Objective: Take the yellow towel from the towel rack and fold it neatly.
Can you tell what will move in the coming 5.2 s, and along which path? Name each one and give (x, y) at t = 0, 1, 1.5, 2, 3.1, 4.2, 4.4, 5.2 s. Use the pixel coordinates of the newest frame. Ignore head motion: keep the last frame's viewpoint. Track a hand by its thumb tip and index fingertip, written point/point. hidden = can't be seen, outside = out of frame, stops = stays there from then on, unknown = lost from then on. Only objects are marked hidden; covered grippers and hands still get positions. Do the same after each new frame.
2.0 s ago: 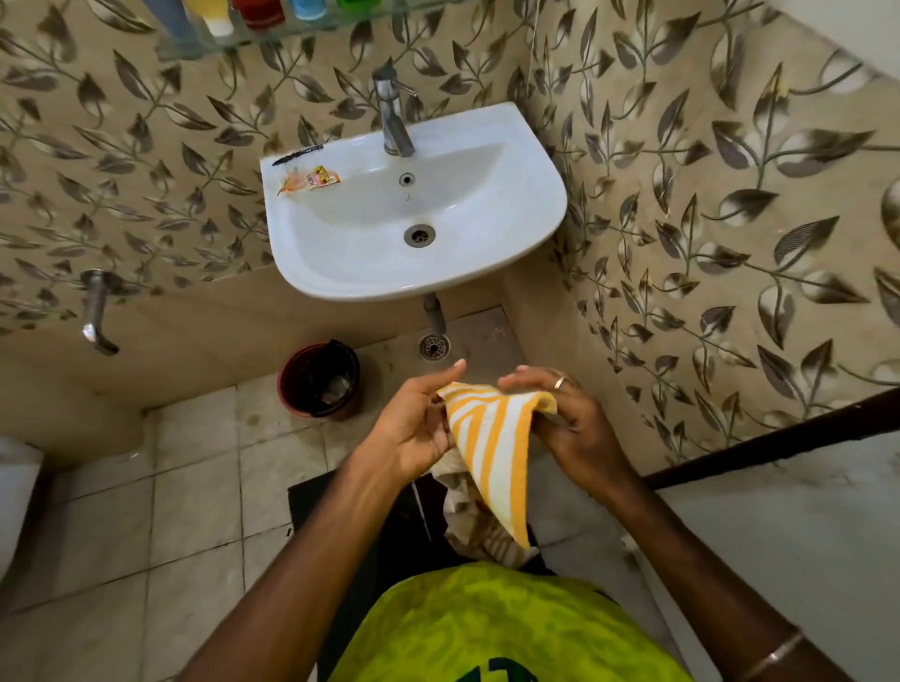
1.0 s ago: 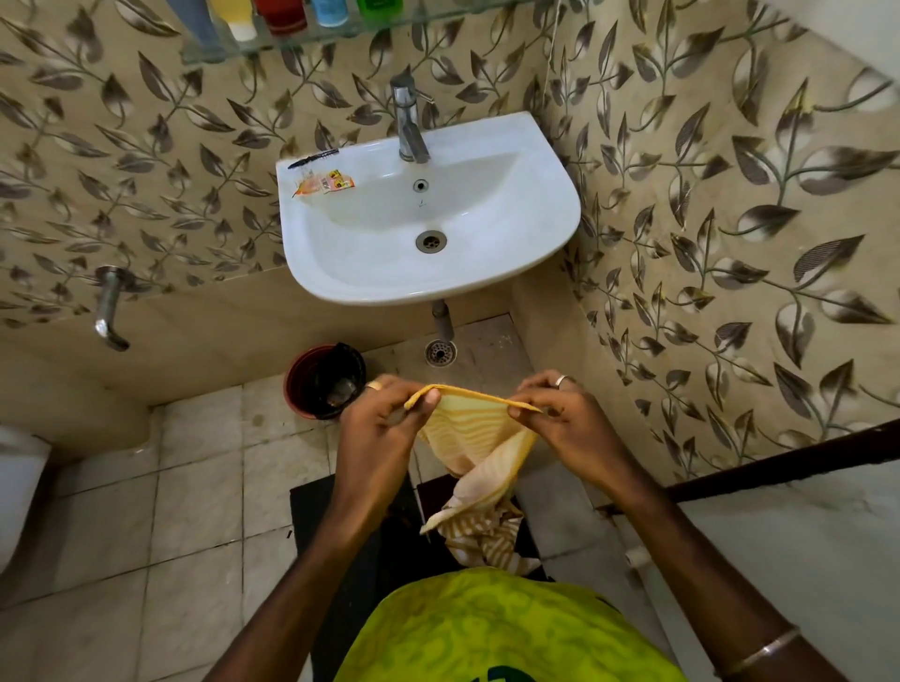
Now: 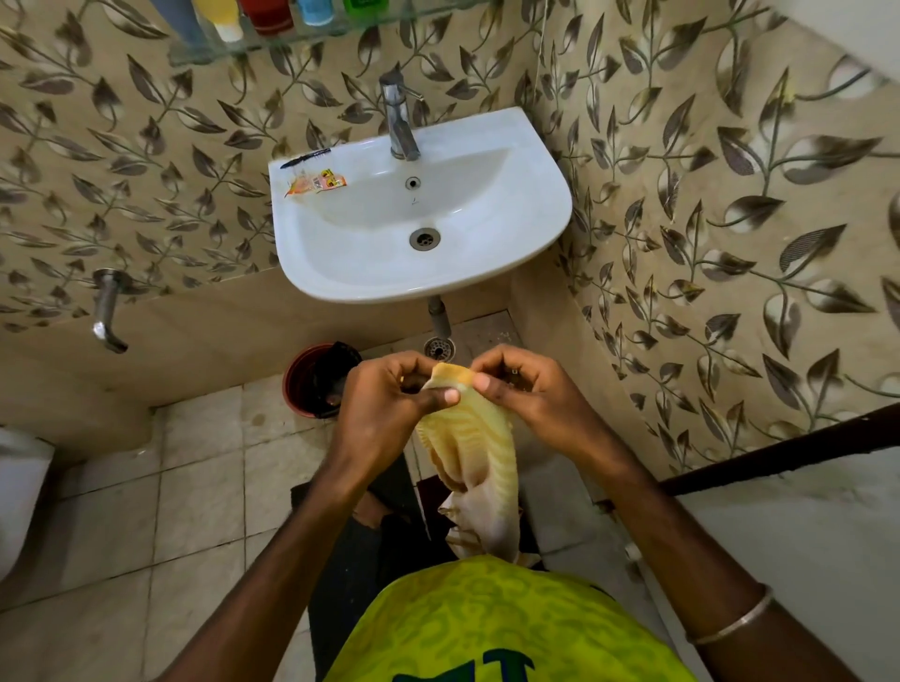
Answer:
yellow and white striped towel: (475, 457) (498, 436) (497, 473) (522, 436) (514, 438) (498, 453) (498, 455) (497, 478)
left hand: (459, 396)/(452, 369) (465, 387)/(465, 393) (490, 413)/(484, 402) (489, 403)/(488, 410) (486, 410)/(487, 415) (486, 418)/(483, 420) (490, 413)/(489, 416) (497, 428)/(494, 423)
right hand: (474, 380)/(467, 377) (536, 340)/(538, 334) (499, 413)/(501, 399) (558, 334)/(561, 328) (556, 350)/(556, 341) (529, 368)/(532, 358) (533, 363)/(534, 357) (511, 407)/(513, 398)

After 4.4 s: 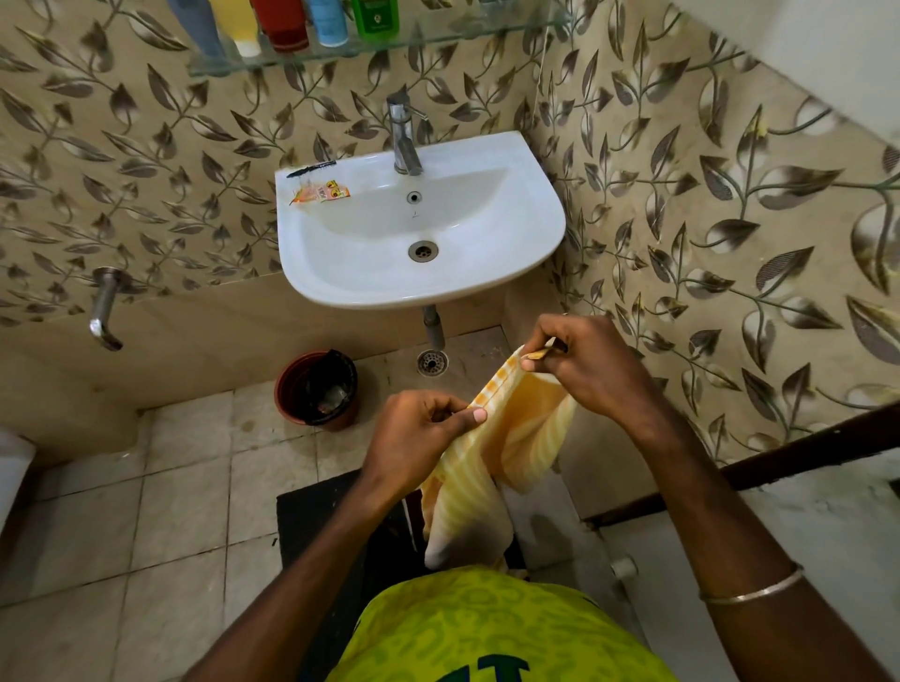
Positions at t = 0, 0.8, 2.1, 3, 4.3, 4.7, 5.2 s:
yellow and white striped towel: (488, 453) (487, 475) (488, 467) (484, 483) (475, 478) (476, 467) (474, 491)
left hand: (482, 412)/(481, 416) (488, 426)/(486, 422) (482, 424)/(479, 425) (484, 426)/(481, 423) (475, 431)/(473, 431) (468, 428)/(468, 430) (476, 428)/(477, 424)
right hand: (524, 366)/(526, 360) (502, 407)/(505, 398) (512, 387)/(515, 381) (494, 416)/(497, 407) (488, 414)/(491, 405) (507, 385)/(509, 377) (480, 436)/(484, 428)

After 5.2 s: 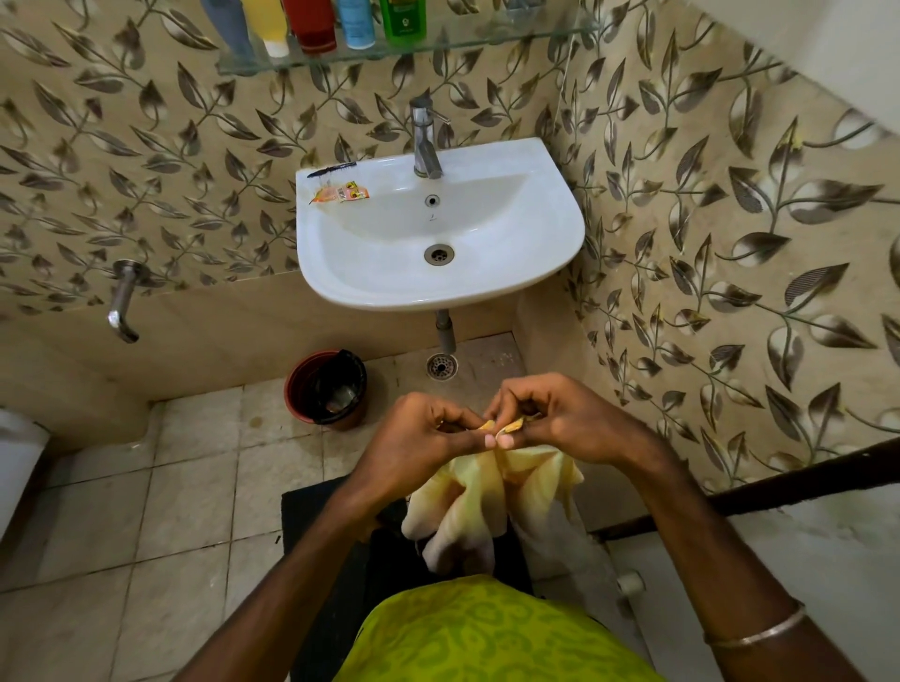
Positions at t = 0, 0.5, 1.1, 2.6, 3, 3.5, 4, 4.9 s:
yellow and white striped towel: (489, 499) (495, 475) (493, 492) (500, 477) (500, 477) (501, 488) stops
right hand: (497, 444)/(501, 435) (531, 392)/(535, 384) (494, 436)/(504, 429) (518, 403)/(522, 395) (525, 406)/(532, 399) (504, 430)/(509, 418) (528, 404)/(534, 397) (513, 417)/(516, 409)

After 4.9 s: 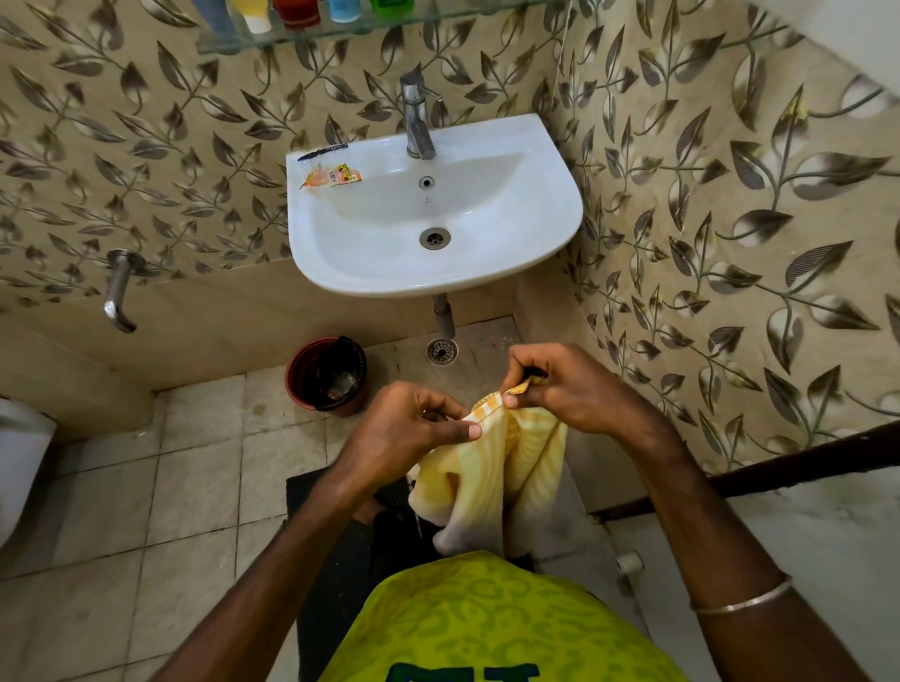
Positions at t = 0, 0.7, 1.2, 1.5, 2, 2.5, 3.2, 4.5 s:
yellow and white striped towel: (489, 475) (483, 487) (495, 470) (492, 467) (489, 477) (492, 462) (483, 464) (457, 460)
left hand: (479, 429)/(473, 421) (485, 421)/(483, 417) (480, 426)/(474, 421) (475, 425)/(472, 422) (481, 431)/(478, 425) (470, 417)/(468, 416) (452, 441)/(450, 434) (454, 387)/(464, 367)
right hand: (504, 405)/(507, 396) (481, 426)/(487, 420) (516, 394)/(521, 387) (526, 385)/(532, 381) (487, 424)/(493, 416) (509, 398)/(514, 392) (517, 394)/(523, 388) (499, 411)/(487, 374)

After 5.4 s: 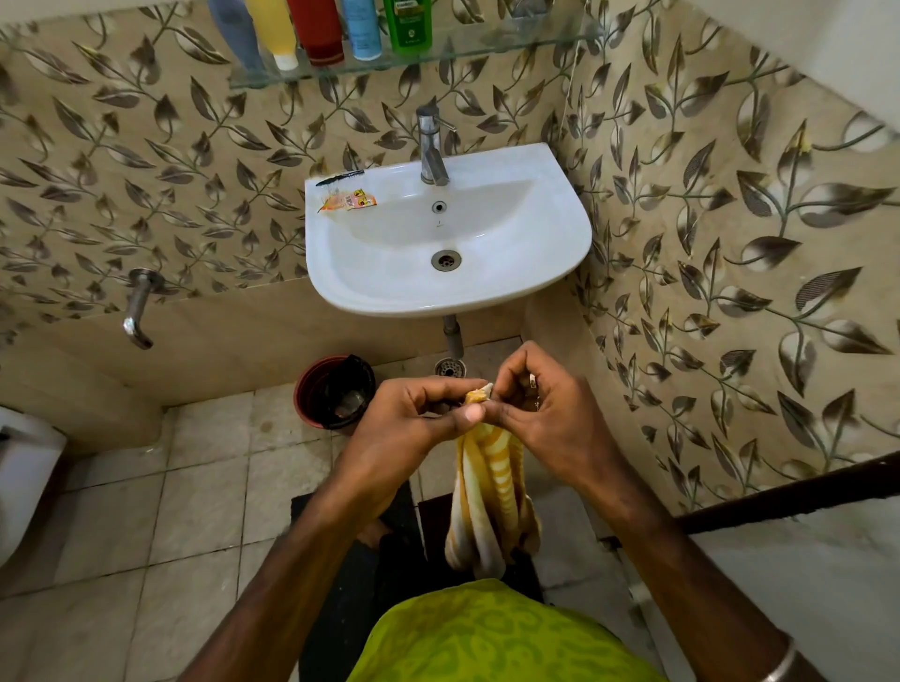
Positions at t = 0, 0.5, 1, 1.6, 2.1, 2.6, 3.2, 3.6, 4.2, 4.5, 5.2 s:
yellow and white striped towel: (489, 492) (506, 496) (463, 483) (445, 467) (464, 500) (463, 502) (460, 494) (484, 511) (465, 506) (470, 503) (479, 504)
left hand: (474, 410)/(487, 388) (469, 407)/(492, 402) (434, 379)/(458, 368) (378, 358)/(406, 355) (491, 407)/(461, 383) (472, 424)/(471, 410) (430, 416)/(435, 365) (486, 444)/(485, 412) (454, 432)/(451, 420) (448, 444)/(454, 384) (460, 441)/(460, 426)
right hand: (474, 407)/(497, 391) (476, 422)/(476, 415) (485, 429)/(476, 426) (477, 442)/(471, 438) (467, 432)/(470, 431) (482, 450)/(478, 443) (473, 443)/(468, 439) (475, 436)/(473, 439) (494, 461)/(490, 445) (474, 461)/(473, 452) (507, 465)/(503, 451)

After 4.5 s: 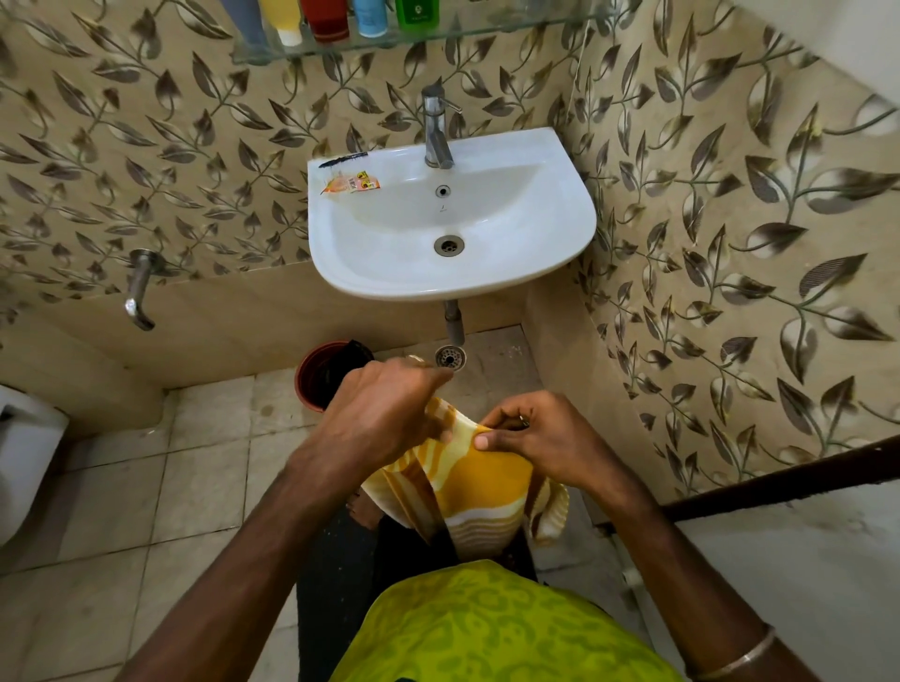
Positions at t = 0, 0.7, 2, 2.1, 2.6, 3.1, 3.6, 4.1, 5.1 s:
yellow and white striped towel: (471, 481) (480, 482) (471, 476) (466, 476) (489, 495) (480, 475) (470, 479) (472, 473) (482, 467)
left hand: (450, 424)/(457, 366) (463, 421)/(462, 406) (463, 417)/(460, 400) (455, 415)/(450, 398) (494, 435)/(493, 415) (467, 413)/(464, 398) (498, 448)/(508, 406) (477, 419)/(472, 402) (485, 412)/(481, 395)
right hand: (476, 441)/(475, 432) (508, 445)/(505, 432) (509, 436)/(503, 424) (507, 435)/(501, 425) (490, 447)/(489, 435) (521, 440)/(514, 427) (492, 439)/(489, 432) (525, 437)/(520, 425) (546, 429)/(541, 417)

